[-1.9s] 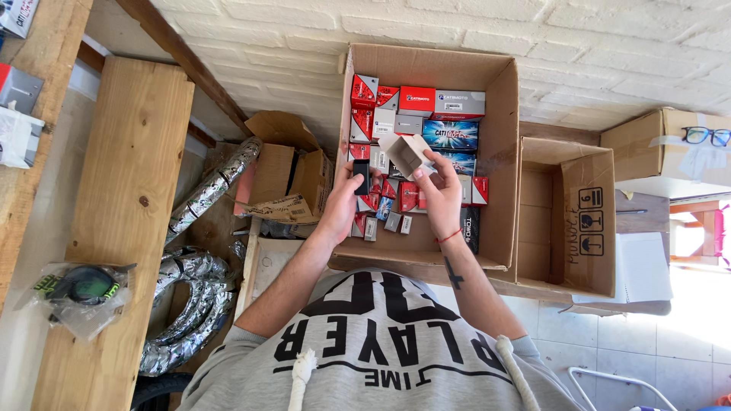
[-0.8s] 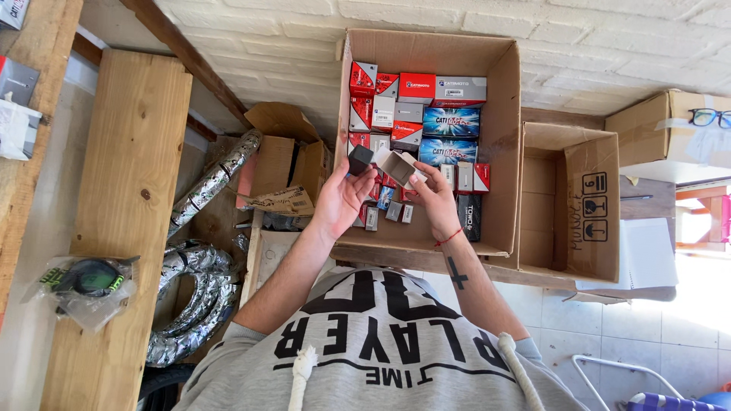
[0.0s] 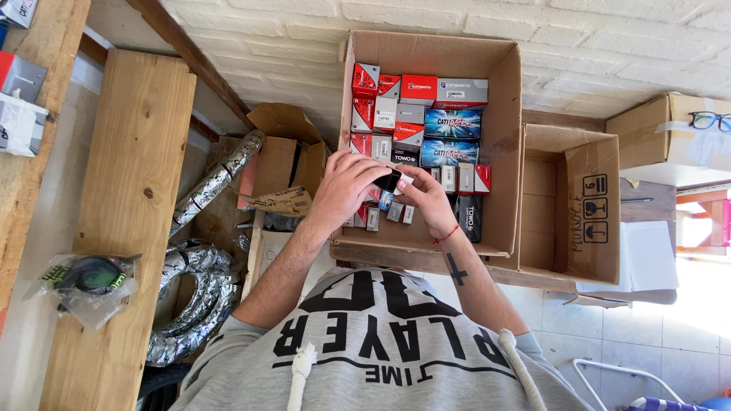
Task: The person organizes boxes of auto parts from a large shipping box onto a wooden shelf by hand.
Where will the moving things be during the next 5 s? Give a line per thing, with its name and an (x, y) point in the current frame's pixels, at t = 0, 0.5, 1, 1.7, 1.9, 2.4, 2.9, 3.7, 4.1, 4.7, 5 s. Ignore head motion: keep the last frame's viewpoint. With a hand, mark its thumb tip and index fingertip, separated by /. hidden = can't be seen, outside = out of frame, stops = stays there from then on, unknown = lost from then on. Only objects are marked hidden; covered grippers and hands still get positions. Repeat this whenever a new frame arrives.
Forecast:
small red and grey parts box: (394, 183) (390, 178) (383, 167) (391, 178) (387, 186) (357, 206) (278, 259) outside outside outside outside
left hand: (381, 185)/(389, 168) (356, 160)/(358, 153) (373, 175)/(366, 157) (379, 181)/(388, 167) (382, 193)/(387, 181) (352, 217)/(348, 203) (304, 277)/(256, 252) outside outside outside outside
right hand: (397, 183)/(397, 166) (406, 177)/(398, 161) (402, 173)/(394, 153) (396, 192)/(397, 164) (396, 199)/(395, 171) (364, 211)/(360, 185) (312, 272)/(290, 236) outside outside outside outside

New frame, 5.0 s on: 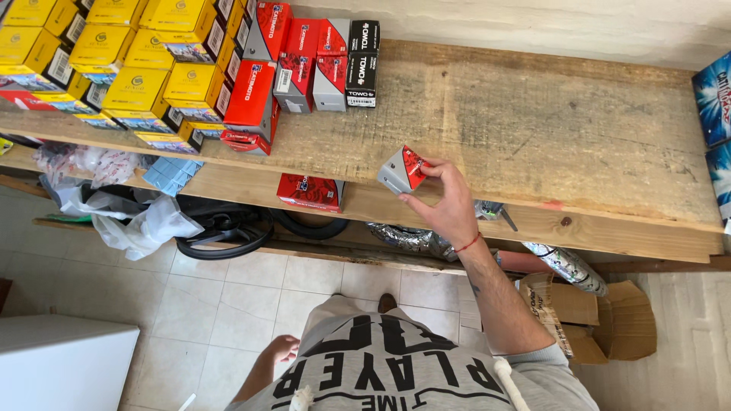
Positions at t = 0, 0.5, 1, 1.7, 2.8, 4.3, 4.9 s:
small red and grey parts box: (403, 171) (399, 129) (405, 121) (403, 50) (399, 50) hidden hidden
left hand: (304, 339)/(305, 342) (291, 251)/(294, 250) (302, 258)/(301, 260) (323, 244)/(322, 245) (290, 260)/(288, 264) outside outside
right hand: (401, 197)/(423, 172) (392, 154)/(415, 129) (406, 141)/(412, 108) (407, 71)/(408, 40) (400, 252)/(400, 243) outside outside

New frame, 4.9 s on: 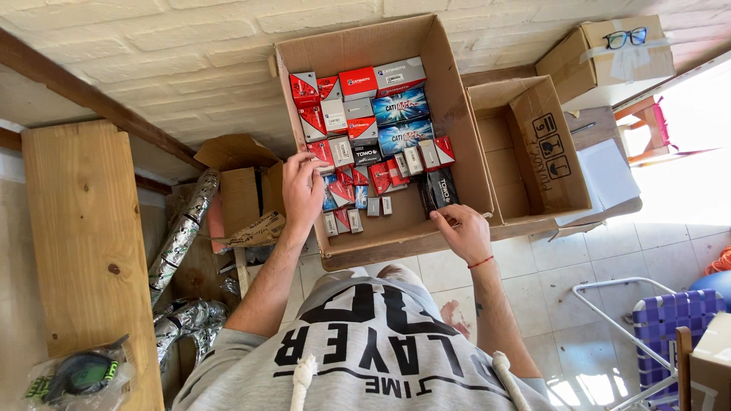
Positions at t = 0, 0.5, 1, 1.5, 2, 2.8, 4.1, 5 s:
small red and grey parts box: (304, 88) (304, 88) (304, 88) (298, 88) (306, 90) (364, 130) (375, 160) (375, 154)
left hand: (312, 174)/(326, 168) (308, 164)/(308, 141) (301, 160)/(292, 134) (295, 157)/(286, 129) (300, 157)/(290, 131) (353, 143)/(340, 114) (363, 177)/(365, 152) (381, 185)/(365, 143)
right hand: (433, 213)/(436, 219) (422, 195)/(414, 185) (358, 138)/(349, 129) (309, 112)/(303, 68) (314, 112)/(313, 78) (373, 155)/(383, 127) (381, 182)/(385, 145) (382, 171)/(387, 127)

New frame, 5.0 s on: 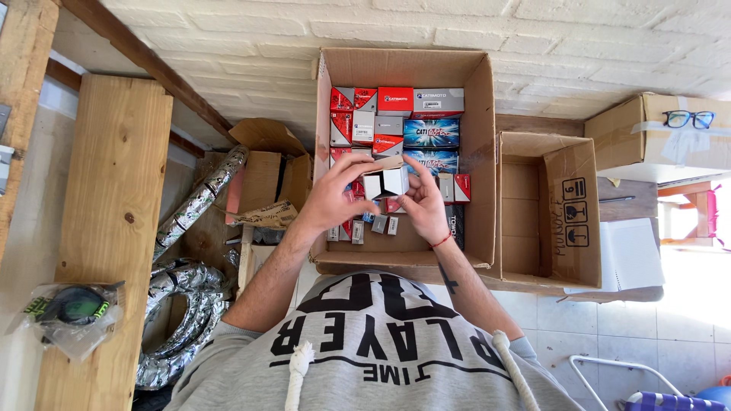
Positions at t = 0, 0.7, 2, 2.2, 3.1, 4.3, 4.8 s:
small red and grey parts box: (385, 180) (381, 189) (383, 186) (384, 182) (416, 161) (393, 200) (349, 248)
small black plastic part: hidden hidden (378, 186) (380, 183) (358, 183) (350, 211) (334, 249)
left hand: (381, 214)/(379, 167) (371, 201)/(374, 172) (359, 174)/(374, 160) (348, 170)/(366, 151) (352, 179)/(363, 165) (333, 214)/(355, 203) (334, 256)/(317, 238)
right hand: (391, 197)/(407, 155) (378, 193)/(376, 160) (392, 195)/(391, 171) (393, 192)/(394, 169) (414, 179)/(431, 155) (401, 204)/(404, 181) (356, 244)/(348, 215)

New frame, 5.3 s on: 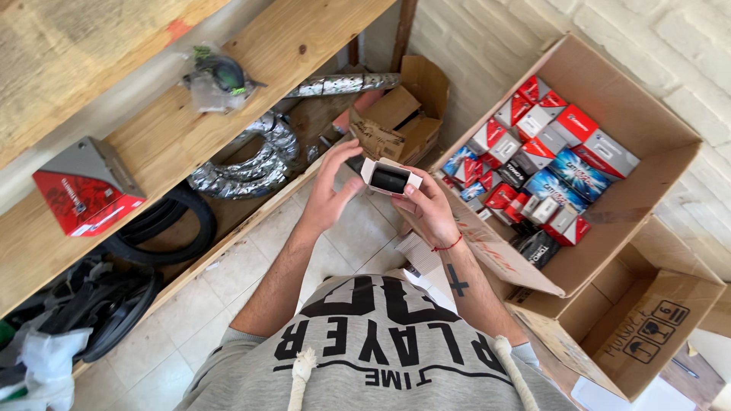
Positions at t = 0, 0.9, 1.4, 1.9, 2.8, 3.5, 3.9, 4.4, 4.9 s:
small red and grey parts box: (391, 179) (244, 221) (170, 226) (127, 184) (50, 180) outside outside outside outside
small black plastic part: (389, 179) (247, 225) hidden hidden hidden hidden hidden hidden hidden
left hand: (362, 175)/(362, 146) (242, 241)/(231, 221) (141, 236)/(129, 218) (105, 193)/(93, 182) (76, 192)/(12, 171) (70, 224)/(65, 201) (170, 301)/(177, 305) (155, 235)/(164, 238) (169, 243)/(178, 245)
right hand: (405, 186)/(403, 167) (257, 220)/(244, 210) (196, 232)/(184, 205) (151, 189)/(142, 169) (60, 175)/(58, 142) (22, 155)/outside (2, 58)/outside outside outside

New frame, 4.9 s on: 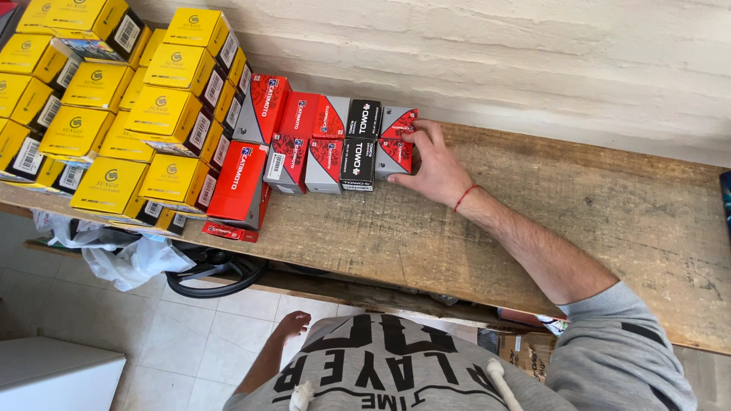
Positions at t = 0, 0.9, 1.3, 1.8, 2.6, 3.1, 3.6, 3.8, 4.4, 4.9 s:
left hand: (313, 314)/(315, 316) (293, 324)/(294, 320) (306, 332)/(303, 333) outside/(434, 409) outside outside outside outside outside outside
right hand: (389, 181)/(405, 137) (376, 312)/(373, 308) outside outside outside outside outside outside outside outside

